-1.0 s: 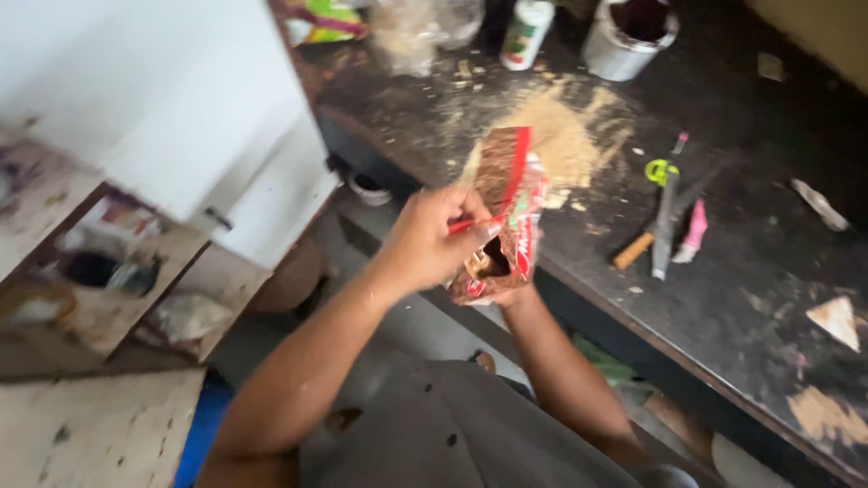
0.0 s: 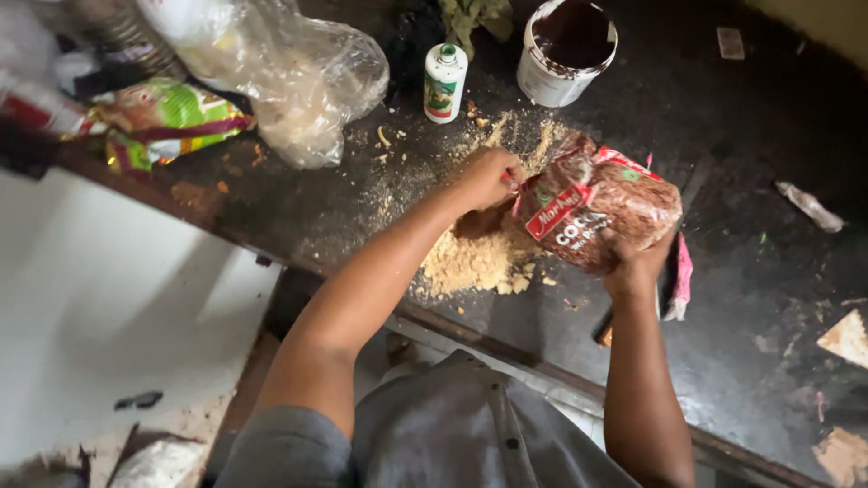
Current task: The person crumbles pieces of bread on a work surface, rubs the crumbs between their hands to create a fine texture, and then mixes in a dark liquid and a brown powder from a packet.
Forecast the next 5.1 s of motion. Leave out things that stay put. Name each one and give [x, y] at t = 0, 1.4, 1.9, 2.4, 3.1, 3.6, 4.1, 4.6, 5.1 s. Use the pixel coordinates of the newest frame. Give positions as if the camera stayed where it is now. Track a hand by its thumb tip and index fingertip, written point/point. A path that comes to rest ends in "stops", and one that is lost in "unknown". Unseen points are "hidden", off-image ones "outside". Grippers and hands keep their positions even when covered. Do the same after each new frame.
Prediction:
red and brown cocoa powder packet: [599, 206] [616, 195] [589, 194] [281, 392] outside hidden hidden hidden hidden
pile of bread crumbs: [481, 247] [481, 247] [481, 247] [481, 247] [481, 247] [481, 247] [475, 220] [485, 212] [497, 185]
left hand: [511, 183]/[516, 179] [532, 169]/[533, 167] [543, 240]/[518, 206] [381, 426]/[265, 449] outside outside [405, 307]/[388, 275] [504, 180]/[510, 173] [466, 195]/[493, 207]
right hand: [605, 237]/[653, 204] [628, 217]/[679, 190] [608, 216]/[594, 190] [314, 375]/[278, 369] outside [214, 473]/[197, 427] [471, 237]/[472, 216] [495, 197]/[507, 185] [473, 187]/[481, 162]

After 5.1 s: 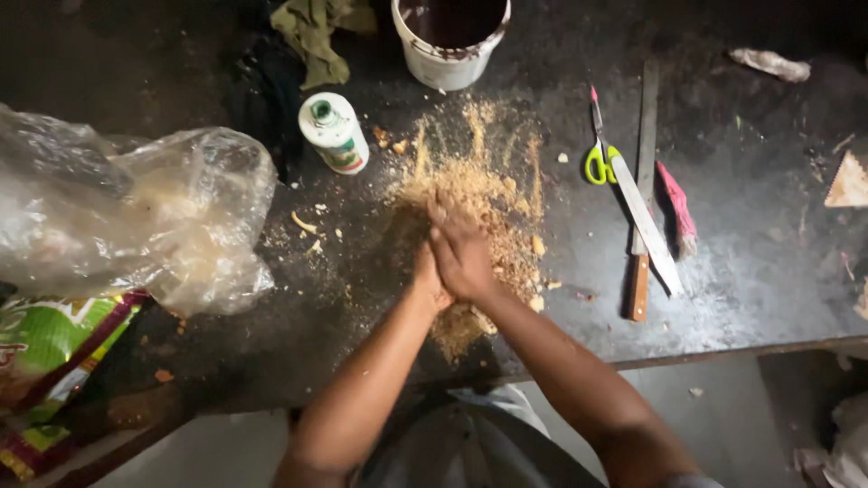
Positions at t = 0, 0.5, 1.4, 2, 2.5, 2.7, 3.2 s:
pile of bread crumbs: [468, 244] [491, 239] [495, 252] [481, 255] [474, 244] [471, 249] [463, 241]
left hand: [429, 232]/[461, 226] [419, 218]/[446, 202] [452, 222]/[473, 203] [441, 224]/[464, 218] [466, 195]/[460, 184] [475, 228]/[477, 209] [432, 239]/[457, 229]
right hand: [437, 240]/[432, 208] [441, 238]/[433, 200] [459, 240]/[450, 199] [457, 233]/[458, 194] [460, 296]/[493, 241] [491, 235]/[493, 198] [440, 211]/[455, 173]

